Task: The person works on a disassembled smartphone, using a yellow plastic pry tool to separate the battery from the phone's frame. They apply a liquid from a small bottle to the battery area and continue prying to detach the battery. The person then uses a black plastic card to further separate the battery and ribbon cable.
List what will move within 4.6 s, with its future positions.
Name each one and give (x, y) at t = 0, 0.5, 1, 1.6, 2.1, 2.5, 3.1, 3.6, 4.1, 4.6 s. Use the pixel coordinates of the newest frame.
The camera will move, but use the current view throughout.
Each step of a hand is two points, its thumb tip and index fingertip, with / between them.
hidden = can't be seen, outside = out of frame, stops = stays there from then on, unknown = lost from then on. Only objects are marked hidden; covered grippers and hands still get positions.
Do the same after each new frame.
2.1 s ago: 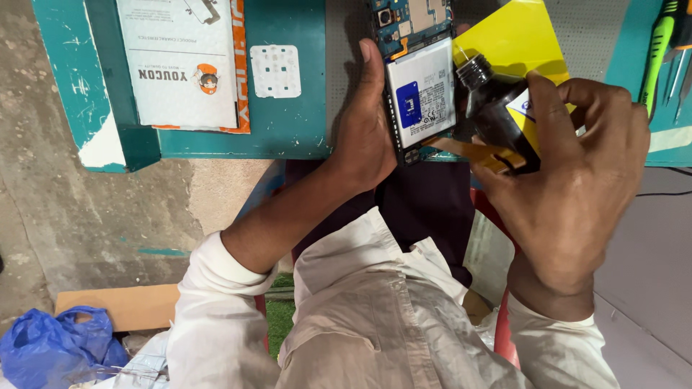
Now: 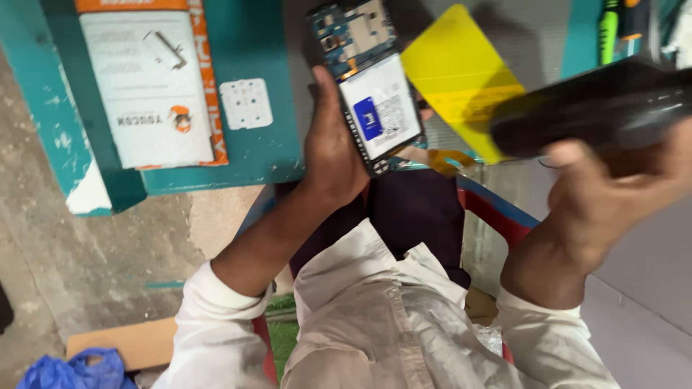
opened smartphone with white battery: (368, 84) (369, 83) (384, 78) (383, 87) (388, 90) (380, 93) (379, 88) (382, 98) stops
yellow and black plastic card: (465, 81) (465, 81) (465, 81) (476, 129) (462, 123) (456, 130) (457, 149) (454, 159) (458, 179) (457, 174)
left hand: (314, 76)/(398, 66) (317, 78)/(387, 56) (335, 76)/(406, 56) (341, 89)/(411, 81) (344, 85)/(394, 76) (333, 80)/(400, 71) (326, 72)/(410, 60) (327, 80)/(405, 65) (332, 74)/(385, 70) (342, 83)/(378, 76)

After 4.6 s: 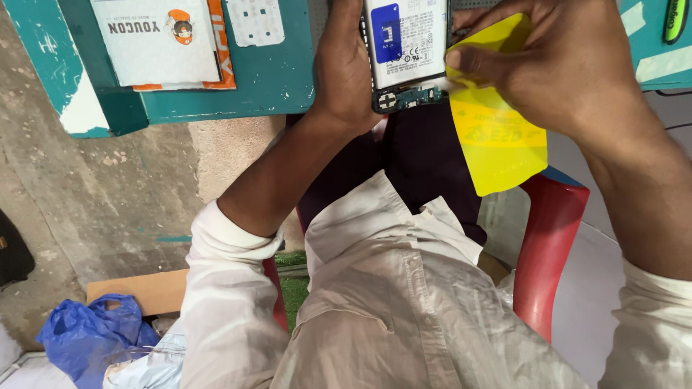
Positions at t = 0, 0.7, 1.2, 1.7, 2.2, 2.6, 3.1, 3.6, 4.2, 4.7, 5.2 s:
opened smartphone with white battery: (407, 30) (397, 25) (398, 20) (377, 16) (382, 16) (390, 23) (407, 28) (417, 37) (419, 38) (401, 26) (409, 23)
yellow and black plastic card: (493, 113) (489, 110) (471, 116) (468, 125) (464, 133) (462, 130) (502, 121) (511, 113) (518, 110) (495, 114) (506, 115)
left hand: (360, 4)/outside (324, 4)/outside (334, 40)/outside (309, 57)/outside (304, 28)/outside (308, 28)/outside (329, 10)/(431, 10) (354, 14)/(426, 20) (406, 38)/outside (377, 17)/outside outside
right hand: (450, 59)/(462, 33) (462, 56)/(474, 34) (461, 49)/(477, 39) (466, 69)/(482, 51) (470, 60)/(482, 51) (469, 52)/(483, 50) (475, 46)/(484, 33) (467, 45)/(476, 28) (467, 45)/(475, 27) (458, 51)/(472, 35) (456, 56)/(472, 46)

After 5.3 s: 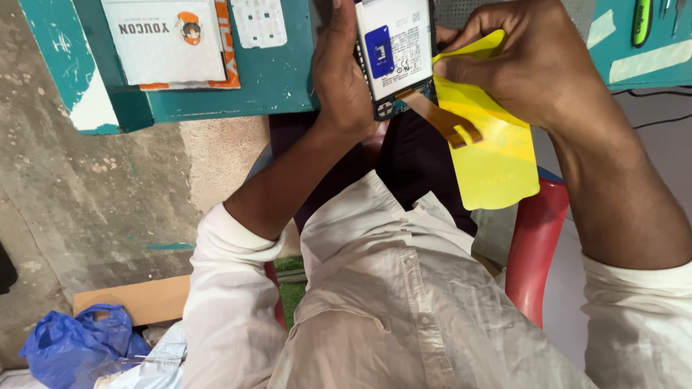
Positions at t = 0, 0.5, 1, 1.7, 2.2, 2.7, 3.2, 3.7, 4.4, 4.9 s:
opened smartphone with white battery: (394, 37) (385, 34) (370, 37) (383, 44) (391, 47) (407, 43) (386, 36) (408, 78) (412, 18) outside
yellow and black plastic card: (487, 121) (487, 120) (589, 14) (554, 14) (542, 33) (476, 93) (518, 76) (473, 151) outside (526, 10)
left hand: (341, 13)/(407, 10) (318, 11)/(409, 7) (290, 4)/(410, 8) (301, 20)/outside (325, 39)/outside (340, 37)/(437, 7) (314, 12)/(409, 5) (428, 172)/outside outside outside
right hand: (441, 67)/(454, 57) (464, 91)/(478, 58) (620, 35)/(636, 32) (568, 56)/(598, 17) (551, 29)/outside (503, 91)/(477, 54) (520, 78)/(543, 60) (517, 107)/(498, 86) outside outside

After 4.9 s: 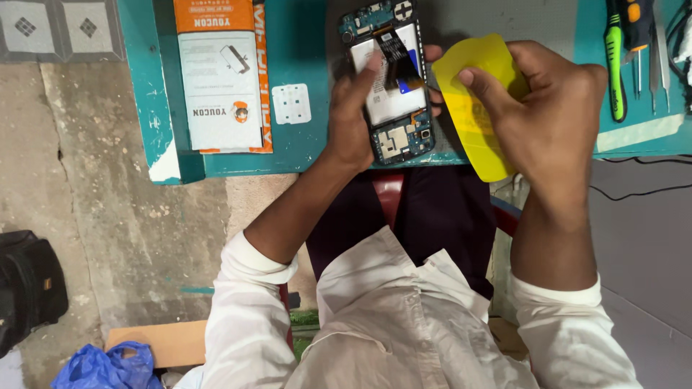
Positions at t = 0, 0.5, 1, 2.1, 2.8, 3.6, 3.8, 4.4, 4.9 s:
opened smartphone with white battery: (389, 81) (396, 94) (394, 95) (396, 97) (393, 95) (398, 101) stops
yellow and black plastic card: (478, 106) (456, 127) (440, 125) (457, 116) (484, 90) (443, 139) (438, 136) (480, 141) (488, 124)
left hand: (369, 60)/(416, 43) (376, 56)/(416, 62) (369, 59)/(412, 61) (370, 65)/(409, 63) (363, 61)/(404, 52) (372, 68)/(402, 95) (374, 72)/(402, 94) (375, 69)/(379, 110) (381, 70)/(382, 89)
right hand: (469, 71)/(484, 51) (450, 88)/(463, 74) (444, 91)/(450, 81) (446, 95)/(463, 76) (465, 119)/(485, 50) (449, 110)/(449, 95) (450, 110)/(442, 90) (424, 88)/(425, 53) (431, 78)/(451, 55)

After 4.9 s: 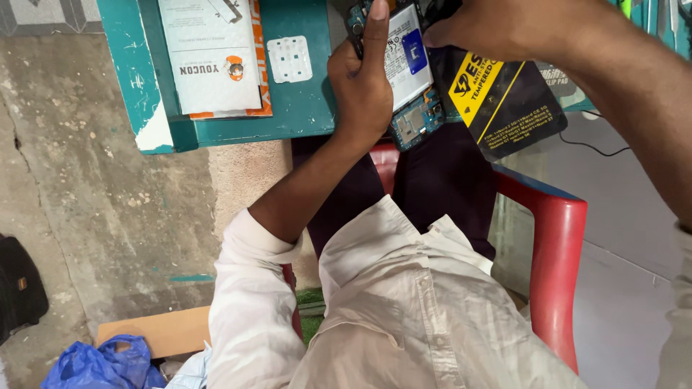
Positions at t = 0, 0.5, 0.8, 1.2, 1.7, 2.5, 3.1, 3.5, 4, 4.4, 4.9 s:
yellow and black plastic card: (492, 86) (478, 109) (469, 112) (464, 114) (456, 104) (446, 103) (455, 90) (457, 93) (461, 75) (462, 88) (461, 80)
left hand: (381, 29)/(381, 52) (377, 16)/(381, 73) (379, 21)/(379, 74) (378, 24)/(393, 56) (372, 18)/(371, 68) (371, 18)/(369, 72) (373, 23)/(381, 59) (372, 21)/(371, 70) outside/(389, 40) outside/(401, 19) outside/(402, 17)
right hand: (432, 38)/(452, 13) (429, 53)/(443, 32) (422, 46)/(429, 38) (424, 42)/(433, 31) (417, 33)/(433, 25) (418, 27)/(432, 25) (416, 21)/(443, 37) (414, 26)/(434, 29) (422, 22)/(440, 4) (425, 26)/(445, 16) (427, 20)/(444, 3)

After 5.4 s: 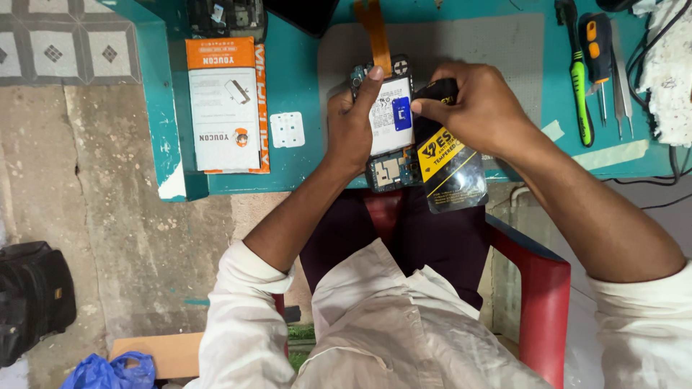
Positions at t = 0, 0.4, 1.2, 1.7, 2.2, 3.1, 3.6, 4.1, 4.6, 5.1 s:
opened smartphone with white battery: (389, 121) (390, 120) (384, 124) (381, 127) (381, 128) (391, 131) (392, 151) (390, 84) (375, 56) (396, 57)
yellow and black plastic card: (447, 153) (449, 151) (446, 157) (449, 154) (450, 152) (421, 171) (469, 143) (467, 139) (402, 193) (492, 157)
left hand: (376, 74)/(395, 97) (375, 75)/(397, 97) (340, 82)/(400, 87) (338, 83)/(400, 93) (339, 77)/(401, 92) (352, 83)/(412, 87) (374, 92)/(429, 111) (300, 123)/(378, 67) (341, 22)/(393, 16) (383, 20)/(432, 33)
right hand: (416, 106)/(430, 99) (416, 102)/(431, 92) (413, 110)/(415, 103) (416, 110)/(419, 101) (411, 108)/(412, 98) (425, 170)/(419, 161) (435, 124)/(434, 106) (463, 86)/(468, 75) (410, 163)/(412, 146) (487, 121)/(501, 107)

